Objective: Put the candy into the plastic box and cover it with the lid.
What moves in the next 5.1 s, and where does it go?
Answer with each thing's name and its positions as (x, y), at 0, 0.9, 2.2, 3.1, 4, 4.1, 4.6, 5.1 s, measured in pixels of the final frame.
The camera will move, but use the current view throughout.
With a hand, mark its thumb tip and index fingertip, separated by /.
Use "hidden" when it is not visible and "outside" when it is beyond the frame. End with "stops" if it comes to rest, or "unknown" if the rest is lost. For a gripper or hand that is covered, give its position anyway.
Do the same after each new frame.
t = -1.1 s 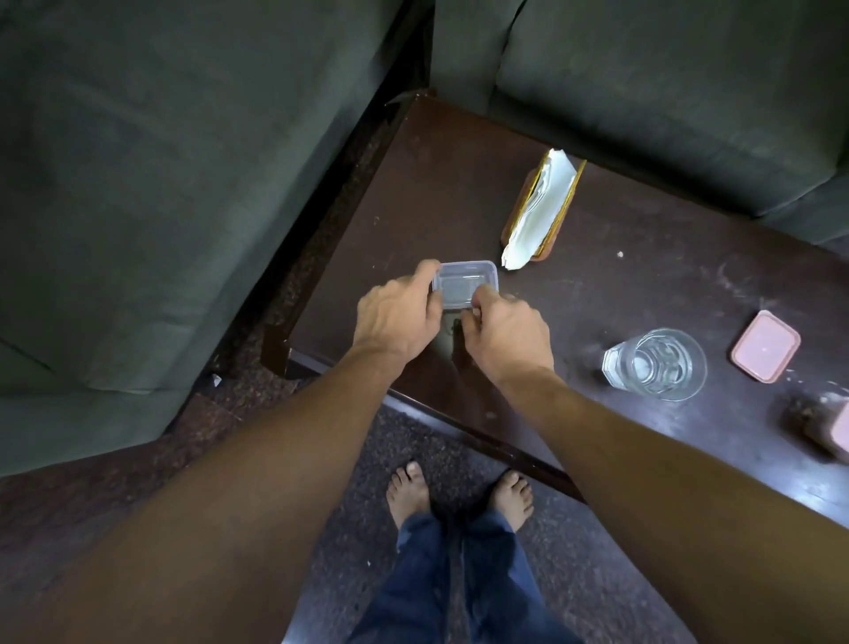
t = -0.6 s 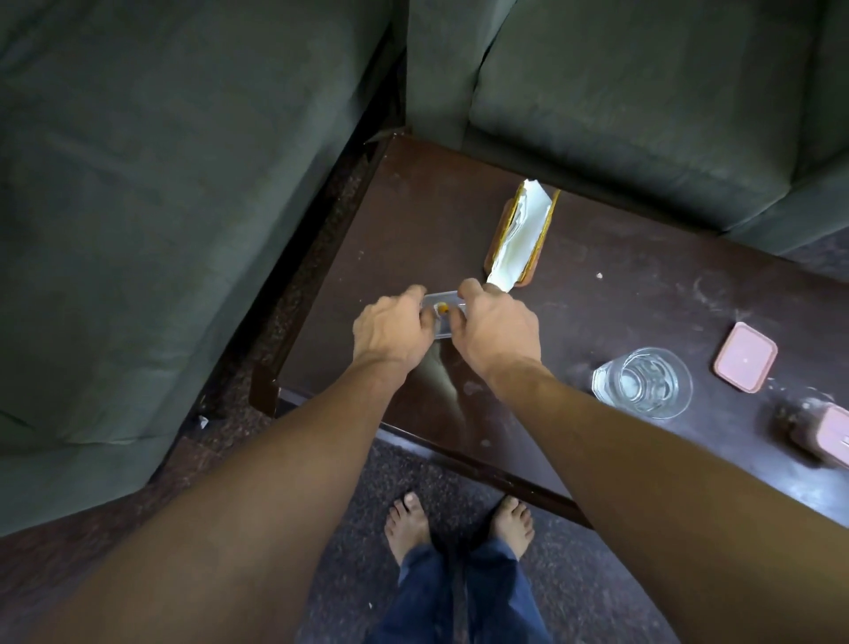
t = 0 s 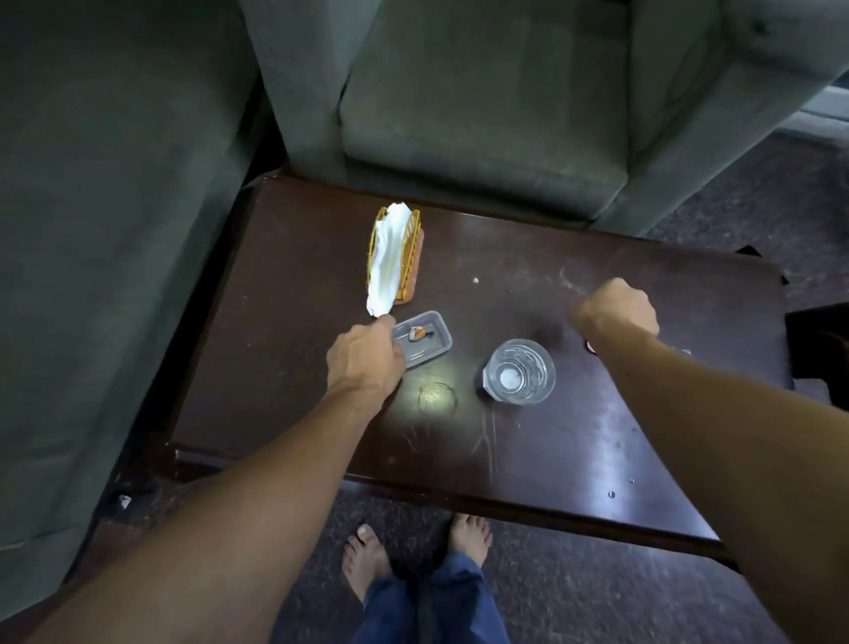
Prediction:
clear plastic box: (421, 340) (553, 307) (560, 304) (555, 302) (813, 388) (821, 398) (785, 399) (783, 398)
pink lid: (599, 326) (625, 313) (561, 296) (555, 297) (813, 374) (820, 386) (784, 390) (784, 392)
wrapped candy: (419, 333) (535, 306) hidden hidden hidden hidden hidden hidden
left hand: (390, 340)/(392, 329) (511, 297)/(514, 278) (537, 332)/(538, 281) (531, 332)/(533, 273) (738, 400)/(732, 346) (759, 417)/(738, 358) (717, 424)/(722, 347) (724, 382)/(700, 368)
right hand: (580, 303)/(600, 308) (594, 318)/(648, 297) (552, 331)/(565, 295) (554, 333)/(557, 290) (759, 407)/(770, 363) (762, 414)/(770, 374) (728, 417)/(739, 371) (746, 396)/(732, 393)

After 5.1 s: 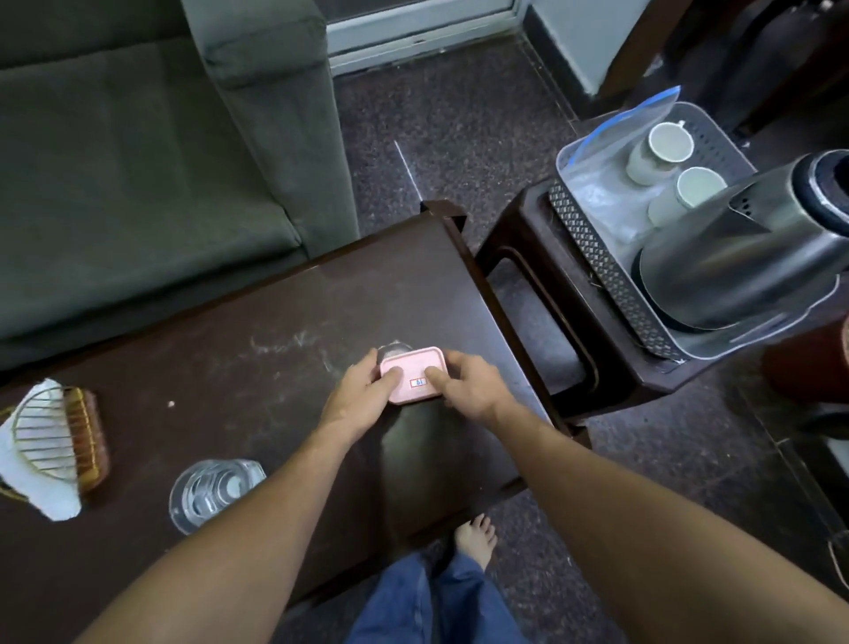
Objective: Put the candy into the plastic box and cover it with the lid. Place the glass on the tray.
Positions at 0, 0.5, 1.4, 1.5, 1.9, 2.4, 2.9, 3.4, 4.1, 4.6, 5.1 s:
clear plastic box: (414, 381) (411, 368) (673, 135) (665, 150) (659, 163) (653, 172) (640, 179) (613, 200) hidden hidden hidden
pink lid: (414, 374) (412, 362) (680, 128) (672, 143) (666, 157) (660, 166) (647, 171) (619, 189) hidden hidden hidden
clear drinking glass: (216, 494) (216, 494) (216, 494) (216, 494) (216, 494) (216, 494) (216, 494) (216, 494) (216, 494) (208, 497) (173, 435)
left hand: (400, 373)/(397, 358) (402, 357)/(396, 361) (632, 141)/(615, 153) (626, 156)/(607, 171) (625, 170)/(600, 180) (620, 178)/(589, 193) (601, 147)/(579, 166) (324, 189)/(337, 193) (146, 543)/(159, 468) (226, 530)/(189, 468) (195, 467)/(155, 407)
right hand: (426, 371)/(432, 364) (427, 369)/(438, 360) (648, 163)/(644, 165) (638, 178)/(638, 181) (627, 185)/(626, 200) (623, 192)/(615, 208) (615, 199)/(623, 224) (336, 205)/(332, 205) (264, 506)/(238, 442) (199, 549)/(215, 468) (157, 491)/(171, 416)

